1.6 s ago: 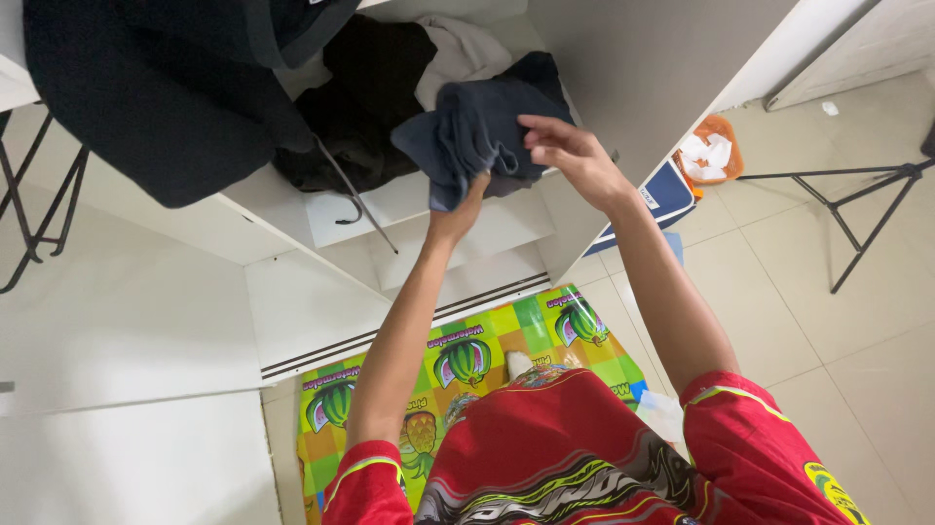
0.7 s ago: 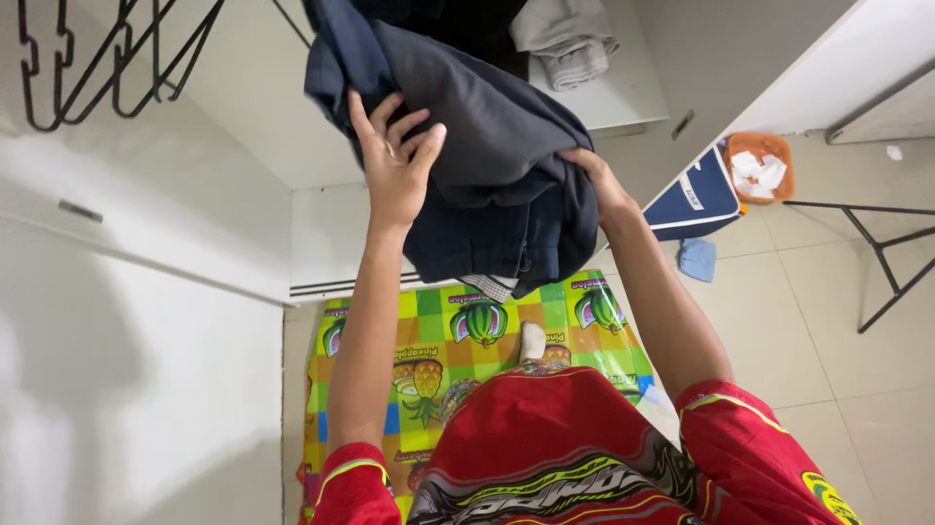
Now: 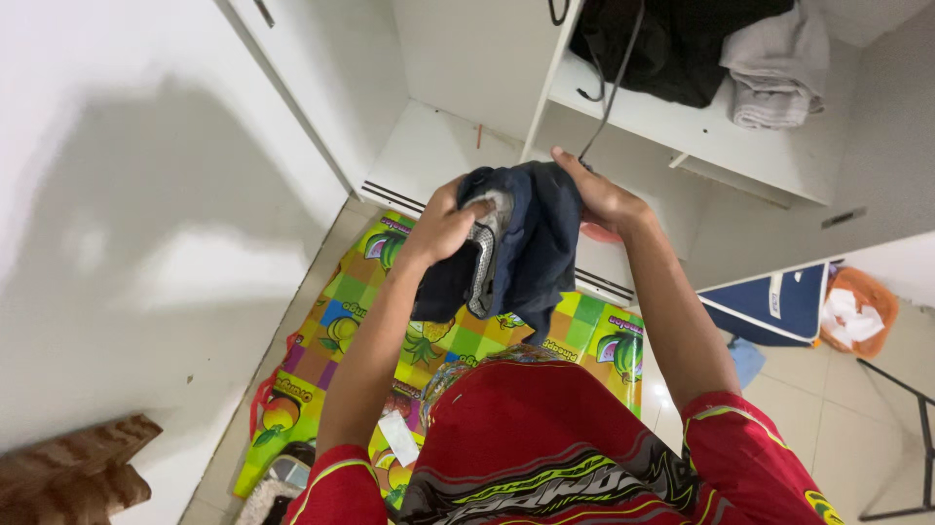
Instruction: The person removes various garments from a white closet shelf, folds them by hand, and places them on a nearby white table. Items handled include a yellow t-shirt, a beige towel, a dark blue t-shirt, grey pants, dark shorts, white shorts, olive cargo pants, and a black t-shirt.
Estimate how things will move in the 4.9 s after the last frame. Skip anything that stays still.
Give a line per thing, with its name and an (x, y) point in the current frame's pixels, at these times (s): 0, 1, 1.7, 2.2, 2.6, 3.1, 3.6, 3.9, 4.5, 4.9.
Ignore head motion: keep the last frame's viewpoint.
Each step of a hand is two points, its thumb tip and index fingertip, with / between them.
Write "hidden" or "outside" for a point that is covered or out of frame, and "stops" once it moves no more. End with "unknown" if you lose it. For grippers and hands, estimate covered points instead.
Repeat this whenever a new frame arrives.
dark navy trousers: (514, 241) (458, 237) (327, 319) (165, 454) outside outside outside outside outside outside
left hand: (487, 203)/(490, 185) (278, 289)/(290, 265) (195, 428)/(183, 416) outside outside outside outside unknown
right hand: (554, 152)/(540, 192) (537, 158)/(527, 130) (304, 261)/(281, 267) outside outside outside outside outside outside outside

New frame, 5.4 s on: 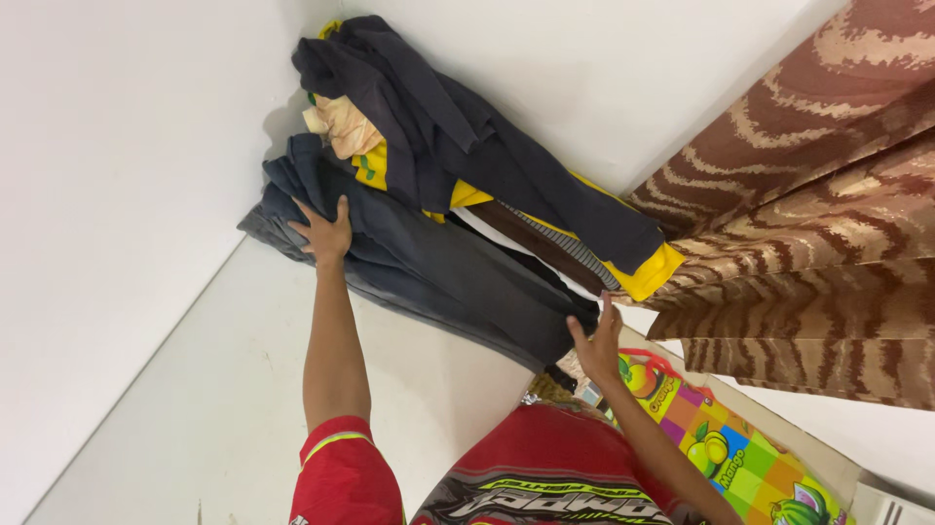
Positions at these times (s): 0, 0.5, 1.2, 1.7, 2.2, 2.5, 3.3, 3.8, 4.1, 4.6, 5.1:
dark navy trousers: (431, 262) (432, 268) (582, 360) stops
left hand: (347, 196)/(288, 197) (354, 188)/(314, 187) (597, 258)/(616, 234) (740, 401)/(778, 388) outside outside outside outside outside outside outside
right hand: (570, 322)/(609, 293) (546, 318)/(562, 299) (657, 362)/(684, 340) (805, 519)/(859, 508) outside outside outside outside outside outside outside

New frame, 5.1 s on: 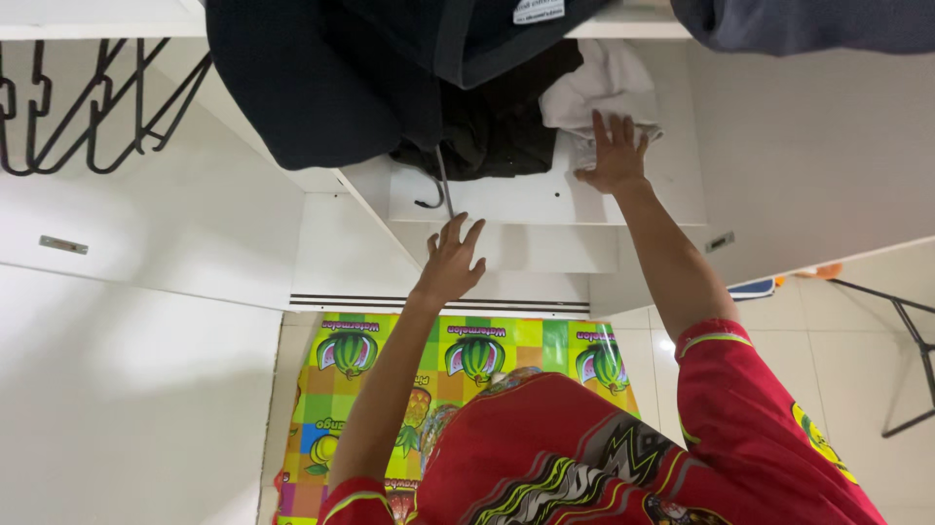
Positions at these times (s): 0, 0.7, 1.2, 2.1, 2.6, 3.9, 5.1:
white elastic-waist pants: (599, 90) (599, 208) (475, 343) outside outside outside outside
left hand: (481, 263)/(478, 223) (557, 296)/(532, 222) (456, 373)/(440, 318) outside outside outside unknown
right hand: (578, 177)/(597, 114) (582, 204)/(580, 200) (468, 326)/(459, 304) outside/(160, 498) outside outside outside

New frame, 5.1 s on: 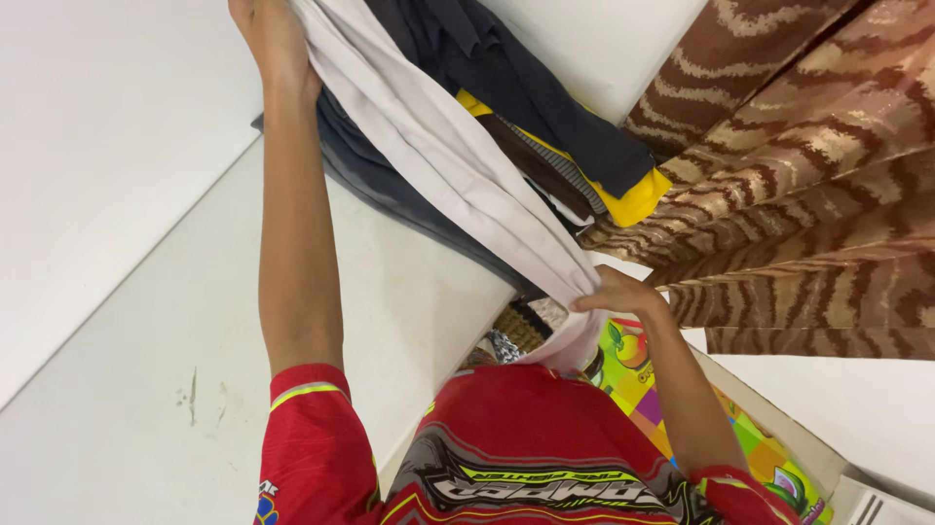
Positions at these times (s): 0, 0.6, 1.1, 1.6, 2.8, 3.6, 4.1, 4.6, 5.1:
white elastic-waist pants: (446, 160) (422, 157) (417, 139) (425, 153) (606, 284) hidden hidden hidden hidden
right hand: (576, 310)/(569, 278) (580, 283)/(610, 242) (504, 244)/(548, 200) (536, 265)/(566, 229) outside outside outside outside outside

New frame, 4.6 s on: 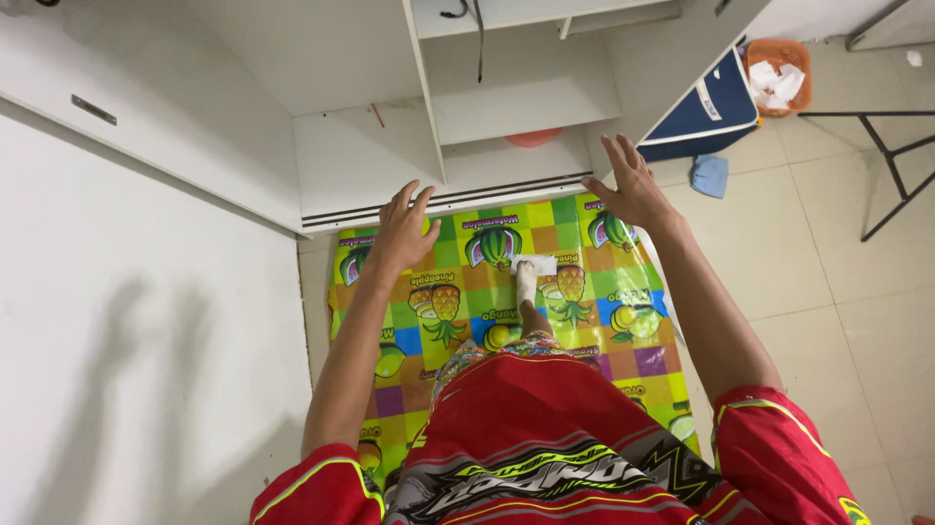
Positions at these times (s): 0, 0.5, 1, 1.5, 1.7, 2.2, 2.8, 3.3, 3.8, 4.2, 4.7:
olive cargo pants: hidden outside outside outside outside (477, 24) (453, 51) (422, 93) (400, 103) (376, 113) (308, 135)
left hand: (437, 222)/(429, 188) (446, 84)/(436, 43) (468, 5)/outside outside outside (418, 62)/(416, 33) (410, 46)/(385, 23) (336, 55)/(334, 26) (293, 46)/(239, 42) (218, 76)/(200, 88) (293, 146)/(253, 126)
right hand: (585, 185)/(606, 138) (543, 50)/(533, 13) outside outside (510, 3)/outside outside (468, 27)/outside (502, 84)/(414, 26) outside outside (270, 80)/(267, 51)

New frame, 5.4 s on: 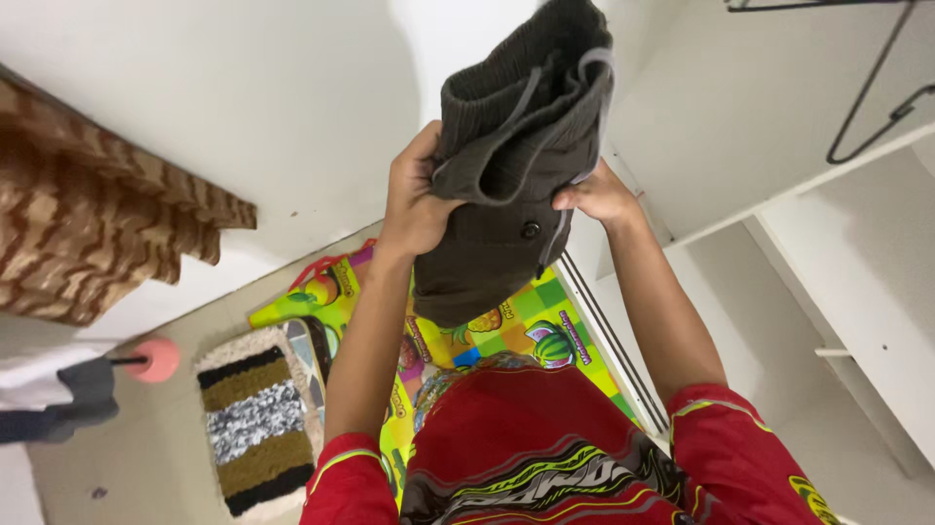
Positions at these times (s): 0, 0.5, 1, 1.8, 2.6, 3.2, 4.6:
olive cargo pants: (508, 182) (349, 237) (127, 356) outside outside outside outside
left hand: (485, 174)/(474, 124) (345, 272)/(311, 237) outside outside outside outside outside
right hand: (544, 196)/(545, 107) (364, 179)/(346, 152) (321, 325)/(285, 298) (135, 387)/(134, 373) outside outside outside

